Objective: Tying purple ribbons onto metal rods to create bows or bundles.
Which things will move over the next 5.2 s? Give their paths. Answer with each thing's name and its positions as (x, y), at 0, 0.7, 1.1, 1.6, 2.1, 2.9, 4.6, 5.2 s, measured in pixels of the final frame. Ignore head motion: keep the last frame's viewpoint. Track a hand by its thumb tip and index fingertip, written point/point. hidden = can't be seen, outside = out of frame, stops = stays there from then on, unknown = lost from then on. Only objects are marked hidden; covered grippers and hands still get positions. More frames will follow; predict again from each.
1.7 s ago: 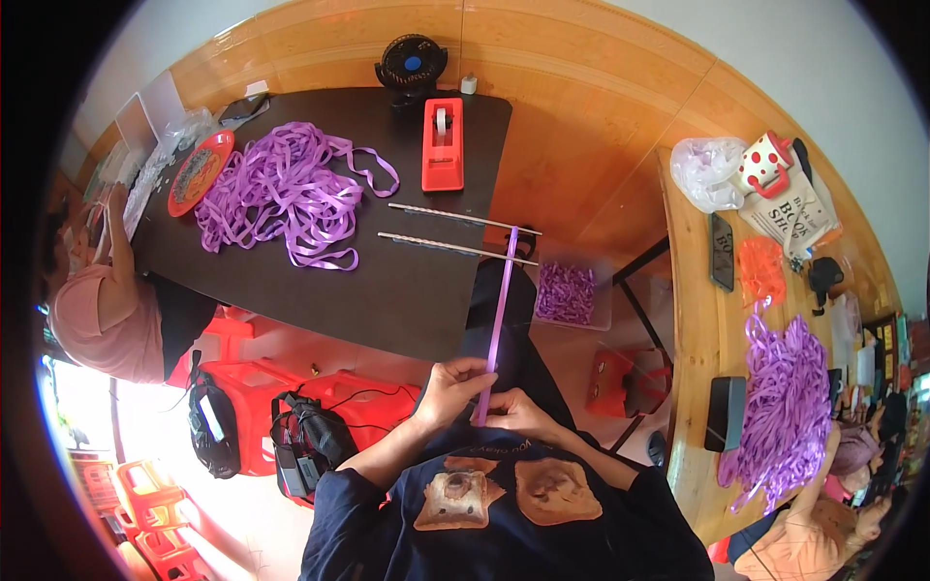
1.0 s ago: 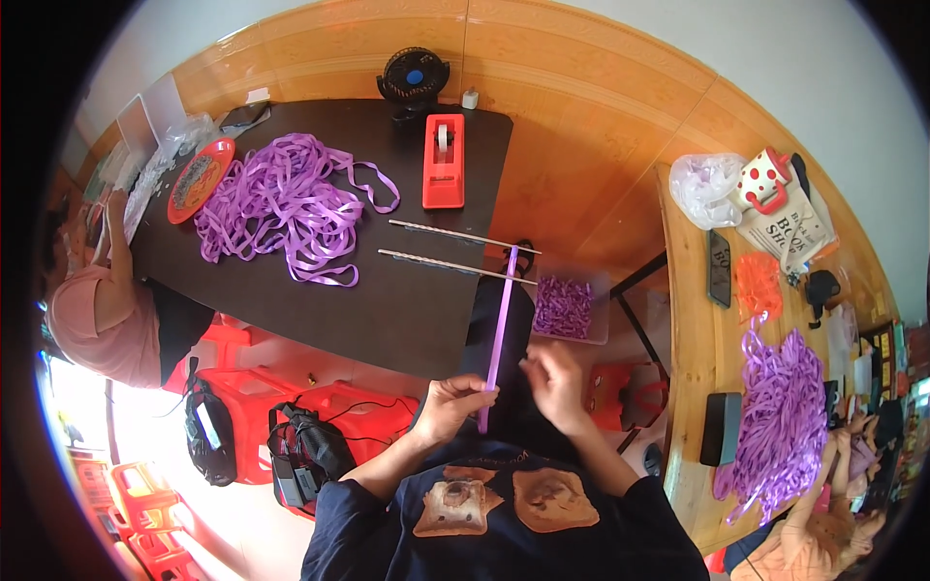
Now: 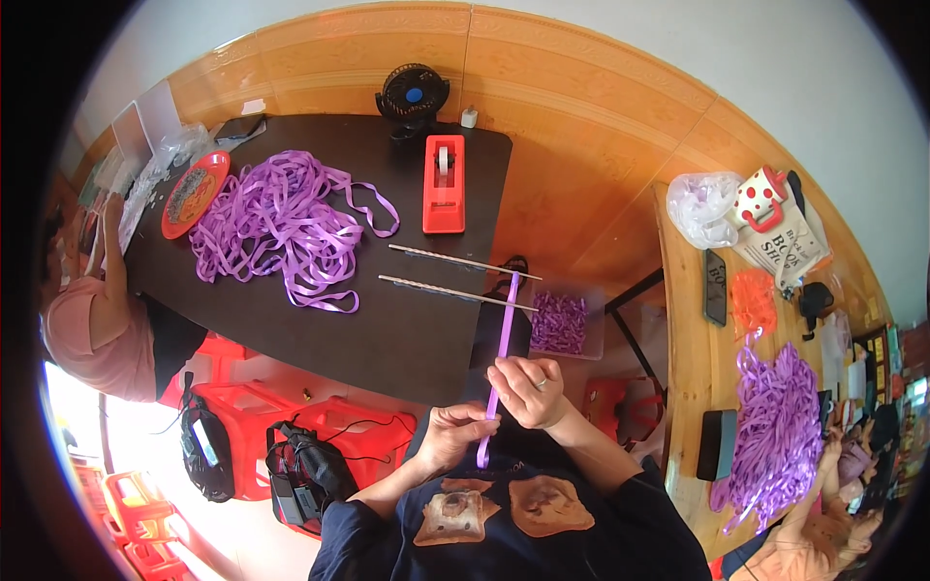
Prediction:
purple ribbon: (498, 363) (498, 364) (498, 361) (496, 359) (520, 341) (511, 281) (505, 330) (504, 325)
left hand: (491, 427)/(493, 421) (485, 423)/(487, 420) (485, 424)/(486, 421) (483, 426)/(484, 421) (487, 388)/(503, 383) (510, 291)/(508, 273) (510, 361)/(513, 351) (502, 374)/(506, 377)
right hand: (498, 384)/(496, 373) (500, 384)/(501, 381) (499, 390)/(500, 385) (494, 400)/(492, 394) (543, 313)/(536, 299) (513, 272)/(508, 274) (501, 404)/(502, 398) (515, 397)/(513, 387)

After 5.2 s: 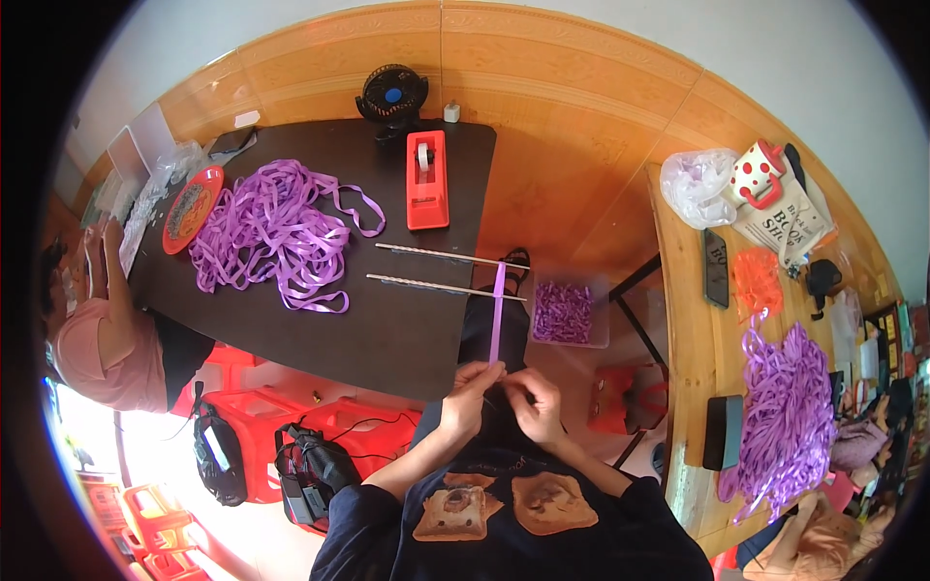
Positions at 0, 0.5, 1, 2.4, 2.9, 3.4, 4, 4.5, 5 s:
purple ribbon: (497, 317) (497, 311) (499, 315) (497, 283) (496, 283) (499, 284) (503, 286) hidden hidden
left hand: (496, 366)/(501, 369) (491, 376)/(492, 379) (494, 385)/(498, 383) (500, 298)/(502, 287) (500, 304)/(504, 301) (469, 288)/(503, 296) (471, 286)/(513, 296) (475, 284)/(517, 291) (476, 292)/(511, 289)
right hand: (512, 389)/(509, 379) (497, 358)/(490, 339) (493, 322)/(493, 309) (501, 317)/(500, 300) (493, 313)/(486, 312) (503, 313)/(494, 317) (450, 186)/(453, 193) (430, 183)/(430, 188) (433, 224)/(439, 229)

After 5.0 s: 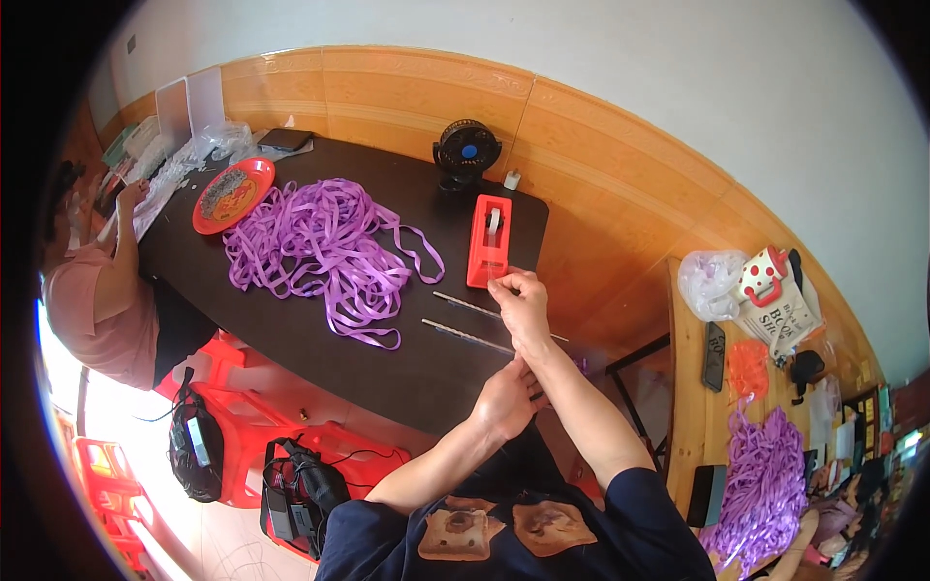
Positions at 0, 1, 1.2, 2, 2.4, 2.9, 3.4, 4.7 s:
right hand: (489, 284)/(493, 289) (542, 350)/(544, 358) (541, 351)/(544, 357) (532, 352)/(545, 359) (535, 344)/(549, 348) (546, 353)/(544, 358) (534, 351)/(525, 354) (554, 352)/(547, 325)

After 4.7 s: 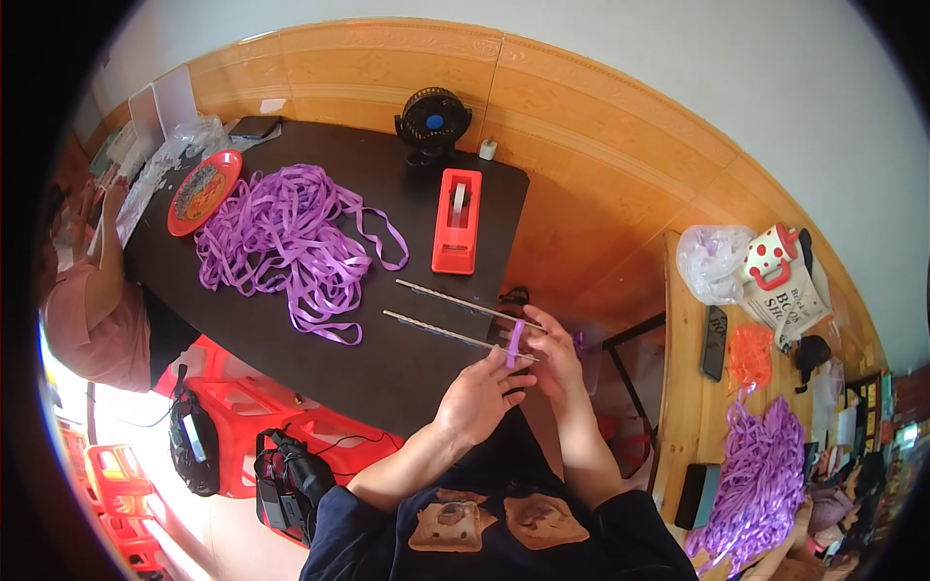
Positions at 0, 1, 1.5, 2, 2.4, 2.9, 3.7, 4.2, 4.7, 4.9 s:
right hand: (532, 339)/(526, 308) (521, 335)/(516, 305) (542, 316)/(512, 300) (519, 334)/(511, 302) (535, 331)/(517, 299) (537, 334)/(540, 313) (525, 331)/(542, 313) (524, 336)/(532, 313) (512, 328)/(498, 311) (522, 327)/(506, 310)

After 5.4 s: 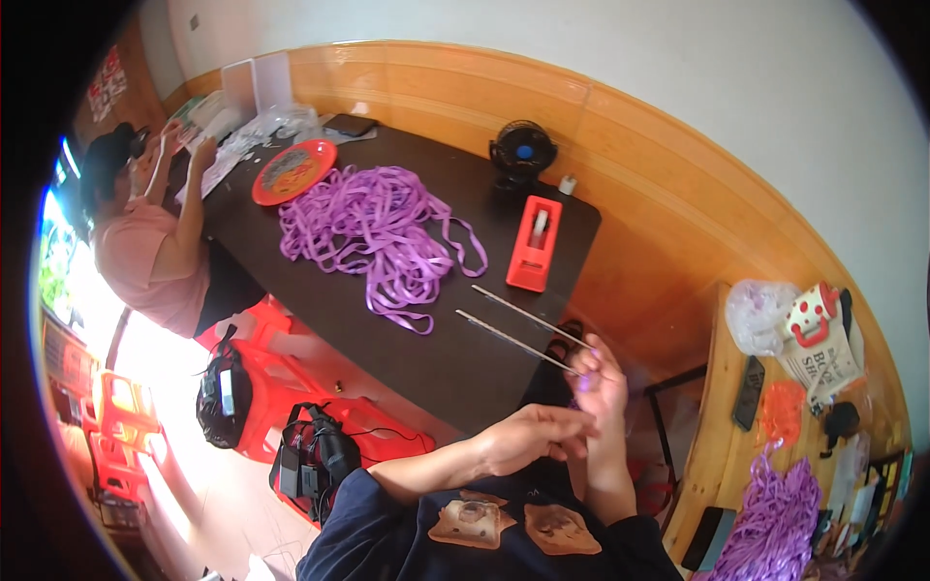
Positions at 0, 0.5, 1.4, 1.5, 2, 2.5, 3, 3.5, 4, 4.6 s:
purple ribbon: (414, 320) (408, 319) (529, 402) (541, 406) (606, 439) (627, 462) (638, 435) (586, 437) (607, 434) (574, 449)
left hand: (573, 426)/(595, 426) (445, 363)/(449, 354) (463, 365)/(472, 346) (453, 358)/(459, 347) (521, 404)/(528, 384) (588, 478)/(604, 465) (585, 465)/(588, 474) (582, 432)/(592, 449) (571, 441)/(582, 450) (573, 441)/(574, 449)
right hand: (601, 355)/(589, 339) (623, 371)/(627, 359) (622, 407)/(614, 402) (649, 412)/(635, 410) (595, 432)/(599, 425) (655, 422)/(643, 419) (690, 393)/(669, 397) (588, 447)/(593, 410) (650, 418)/(650, 407) (588, 450)/(587, 434)

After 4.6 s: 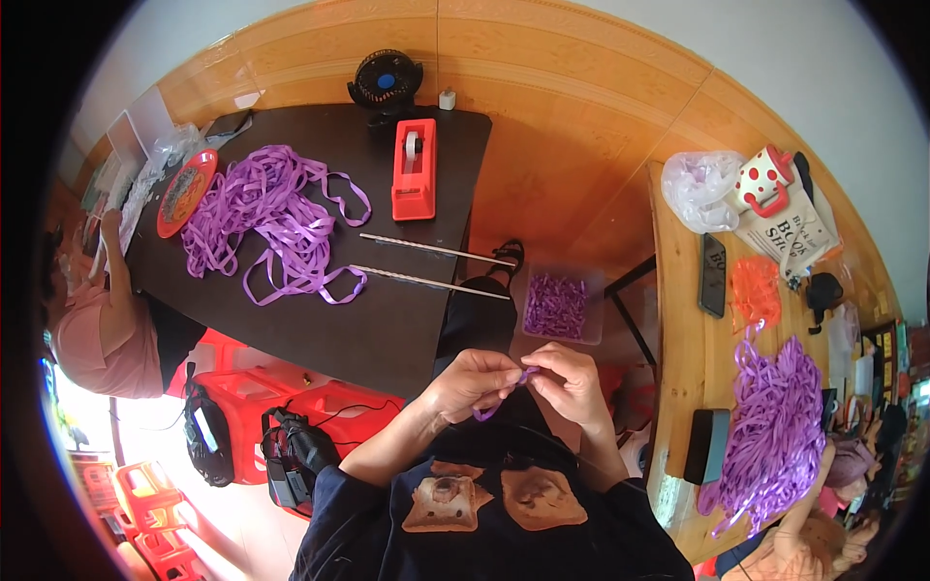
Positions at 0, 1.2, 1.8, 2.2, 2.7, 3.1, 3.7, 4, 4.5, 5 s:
purple ribbon: (516, 382) (486, 271) (486, 321) (478, 344) (475, 340) (472, 351) (475, 350) (481, 350) (482, 323) (479, 318)
left hand: (514, 372)/(519, 381) (487, 290)/(493, 284) (484, 367)/(491, 365) (467, 409)/(477, 411) (457, 414)/(468, 405) (453, 415)/(458, 406) (475, 370)/(478, 360) (479, 334)/(489, 325) (482, 318)/(497, 314) (478, 316)/(493, 314)
right hand: (536, 377)/(528, 360) (498, 254)/(490, 243) (487, 345)/(487, 340) (476, 402)/(472, 410) (461, 424)/(457, 429) (455, 435)/(450, 435) (458, 442)/(455, 443) (468, 445)/(466, 445) (466, 433)/(464, 436) (467, 422)/(462, 426)

